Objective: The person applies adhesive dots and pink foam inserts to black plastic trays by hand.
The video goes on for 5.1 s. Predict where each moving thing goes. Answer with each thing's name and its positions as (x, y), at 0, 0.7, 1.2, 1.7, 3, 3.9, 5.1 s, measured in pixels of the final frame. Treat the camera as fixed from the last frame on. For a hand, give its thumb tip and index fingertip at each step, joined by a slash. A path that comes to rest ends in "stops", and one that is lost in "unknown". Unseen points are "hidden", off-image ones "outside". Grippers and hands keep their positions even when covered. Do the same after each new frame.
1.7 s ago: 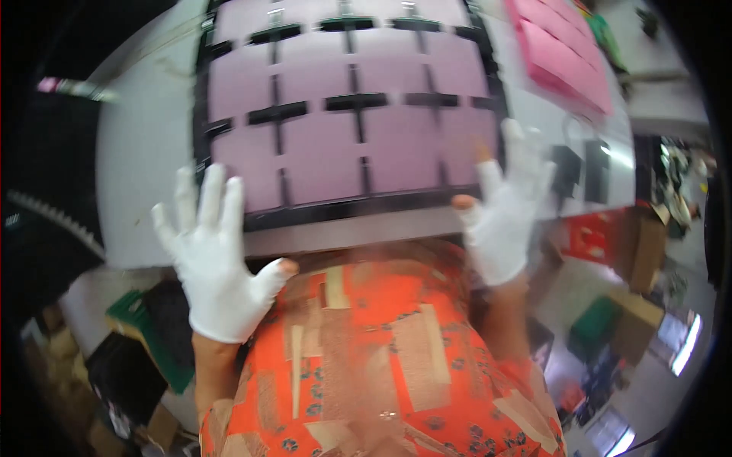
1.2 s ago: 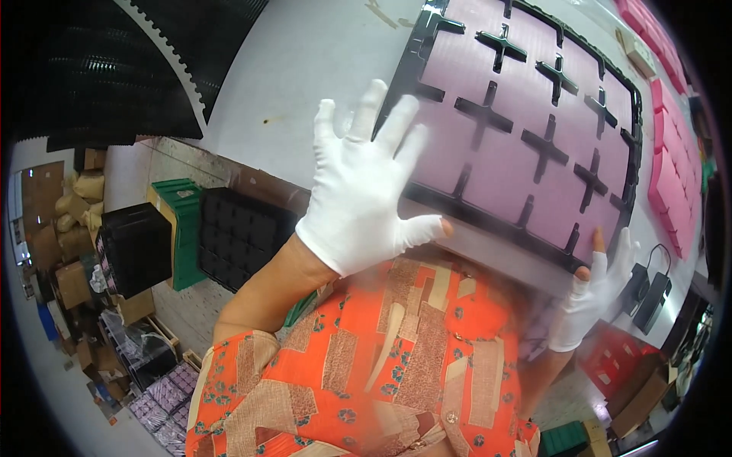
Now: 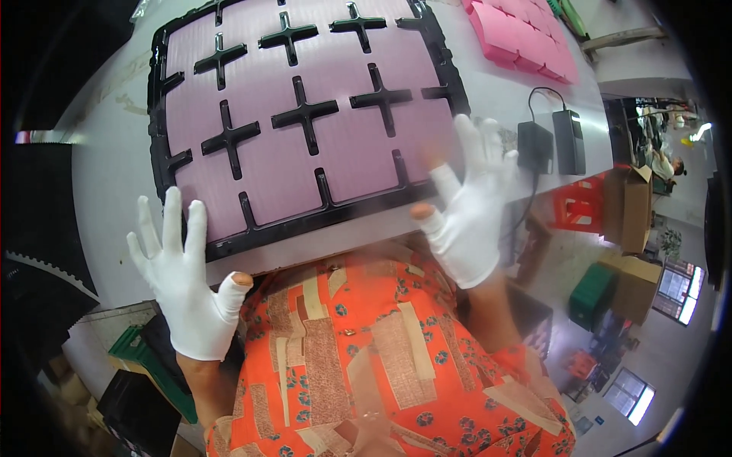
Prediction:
black tray filled with pink foam inserts: (297, 86) (289, 84) (278, 66) (555, 52) (473, 221) (474, 219) (481, 228)
left hand: (260, 265)/(195, 201) (183, 257)/(166, 212) (153, 271)/(144, 230) (261, 142)/(190, 66) (245, 150)/(253, 91) (272, 171)/(274, 126) (266, 214)/(263, 169)
right hand: (400, 201)/(429, 143) (474, 119)/(479, 108) (542, 137)/(517, 101) (596, 218)/(589, 185) (466, 272)/(463, 266) (457, 270)/(455, 272) (480, 283)/(476, 281)

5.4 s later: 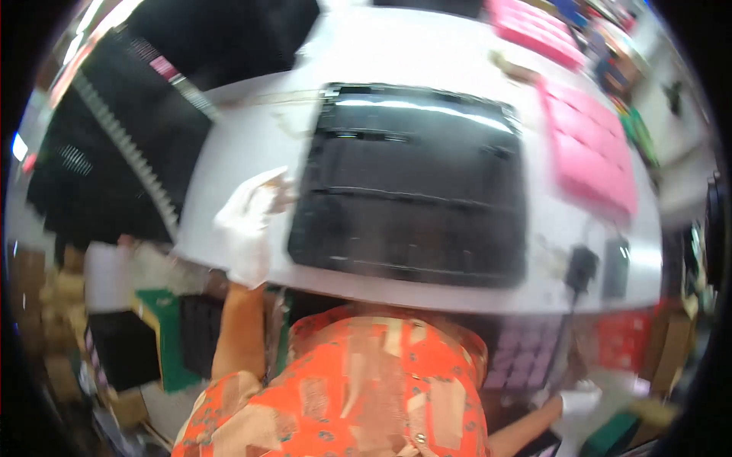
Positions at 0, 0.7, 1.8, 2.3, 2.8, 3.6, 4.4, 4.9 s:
long translucent sticker backing strip: (128, 149) (128, 149) (269, 175) (277, 159) (270, 167) (255, 176) (267, 169) (285, 148)
left hand: (277, 187)/(287, 172) (175, 244)/(178, 242) (315, 297)/(316, 286) (249, 240)/(259, 236) (246, 235)/(255, 237) (245, 231)/(251, 236) (250, 232)/(255, 235) (274, 237)/(279, 229)
right hand: (592, 387)/(590, 383) (556, 237)/(577, 238) (270, 250)/(278, 240) (270, 246)/(280, 249) (350, 215)/(350, 209) (356, 206)/(354, 204) (355, 207)/(364, 196) (280, 232)/(283, 213)

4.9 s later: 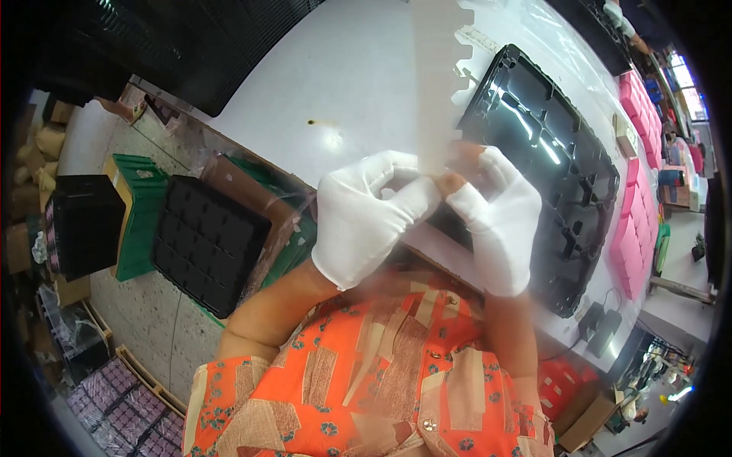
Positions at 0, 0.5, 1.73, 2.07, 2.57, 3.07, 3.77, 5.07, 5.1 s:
long translucent sticker backing strip: (437, 69) (453, 85) (413, 18) (396, 12) (399, 17) (400, 10) (483, 43) (437, 17) (439, 17)
small white adhesive tab: hidden hidden (552, 105) (532, 86) (528, 85) (521, 82) hidden (529, 86) (529, 86)
left hand: (433, 184)/(434, 174) (442, 200)/(442, 189) (424, 141)/(422, 139) (409, 131)/(409, 131) (420, 132)/(412, 136) (421, 130)/(417, 131) (480, 159)/(475, 152) (411, 96)/(409, 112) (411, 97)/(409, 111)
right hand: (442, 181)/(446, 156) (458, 181)/(458, 165) (553, 114)/(555, 114) (538, 91)/(538, 90) (531, 87)/(538, 89) (525, 86)/(542, 93) (492, 164)/(494, 157) (605, 184)/(609, 182) (605, 182)/(609, 181)

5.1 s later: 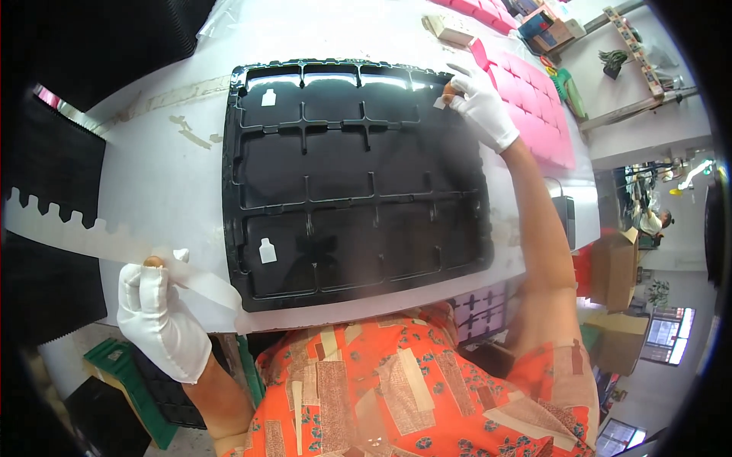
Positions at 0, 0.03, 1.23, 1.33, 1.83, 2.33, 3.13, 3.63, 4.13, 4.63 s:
long translucent sticker backing strip: (86, 238) (87, 236) (93, 186) (120, 181) (156, 167) (168, 157) (52, 249) (61, 273) stops
small white adhesive tab: (439, 103) (439, 102) (465, 94) (460, 94) (432, 100) stops
small white adhesive tab: hidden hidden hidden hidden hidden (232, 318) (460, 224) stops
left hand: (147, 261)/(159, 266) (147, 261)/(160, 266) (185, 259)/(191, 256) (194, 261)/(198, 259) (217, 303)/(216, 286) (190, 271)/(192, 267) (78, 271)/(79, 255) (72, 342)/(57, 338) (83, 320)/(69, 308) (81, 331)/(64, 322)
right hand: (447, 97)/(451, 92) (445, 96)/(449, 91) (450, 90)/(464, 89) (425, 108)/(425, 106) (230, 280)/(239, 263) (269, 290)/(242, 330) (469, 215)/(476, 211) (464, 213)/(472, 209) (459, 215)/(470, 211) (475, 222)/(482, 217)

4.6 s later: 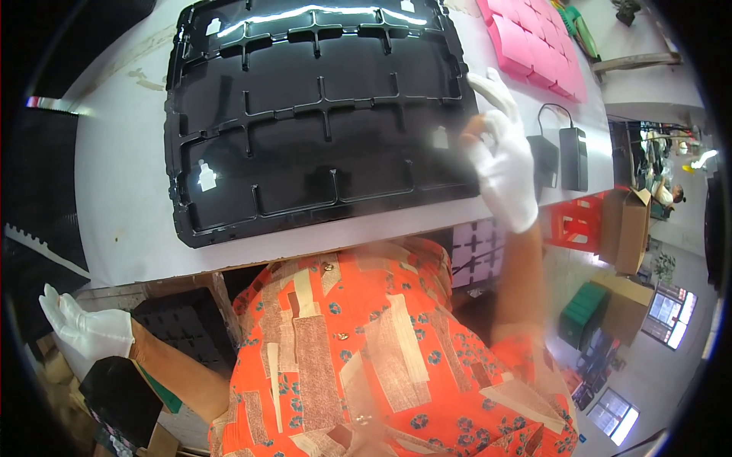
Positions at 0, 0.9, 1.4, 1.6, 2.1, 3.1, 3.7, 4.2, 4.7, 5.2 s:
long translucent sticker backing strip: (34, 243) (34, 243) (34, 243) (34, 243) (46, 268) hidden (160, 76) (270, 97) (285, 57) (287, 65)
left hand: (59, 295)/(46, 291) (281, 312)/(282, 286) (212, 279)/(208, 269) (202, 251)/(193, 242) (135, 275)/(138, 272) (222, 322)/(206, 330) (382, 128)/(376, 112) (422, 138)/(416, 145) (411, 133)/(391, 148) (413, 134)/(408, 139)
right hand: (463, 140)/(471, 134) (366, 241)/(382, 248) (267, 306)/(245, 316) (267, 310)/(242, 315) (272, 292)/(247, 293) (219, 239)/(213, 190) (456, 175)/(431, 180) (460, 139)/(473, 142) (444, 135)/(470, 135) (444, 137)/(474, 137)

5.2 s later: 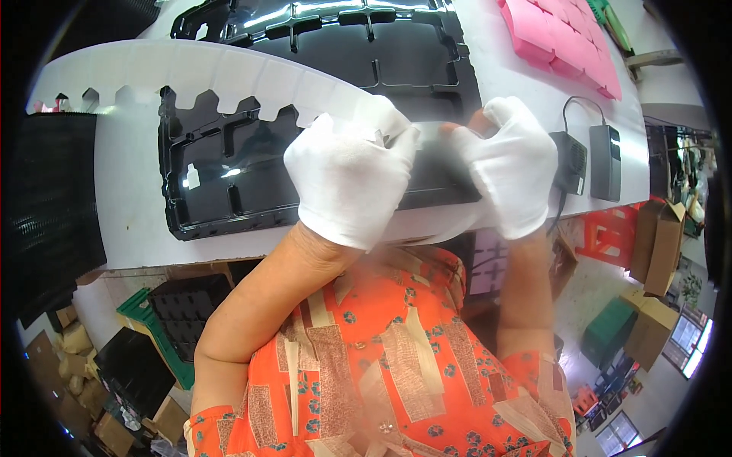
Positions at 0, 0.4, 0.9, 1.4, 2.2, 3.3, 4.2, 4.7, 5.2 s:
long translucent sticker backing strip: (217, 71) (223, 70) (218, 69) (219, 54) (82, 187) (70, 213) stops
small white adhesive tab: (192, 176) (192, 176) (192, 176) (192, 176) (192, 176) (192, 176) (208, 180) (214, 179) (221, 175)
left hand: (403, 126)/(396, 132) (405, 130)/(399, 131) (399, 131)/(394, 134) (397, 135)/(392, 138) (98, 293)/(99, 289) (181, 228)/(168, 207) (176, 213)/(164, 194) stops
right hand: (445, 129)/(480, 129) (434, 123)/(466, 115) (457, 123)/(484, 108) (460, 174)/(469, 173) (315, 295)/(291, 267) (237, 188)/(224, 181) (230, 162)/(220, 164) (227, 162)/(220, 162) (237, 177)/(221, 179)

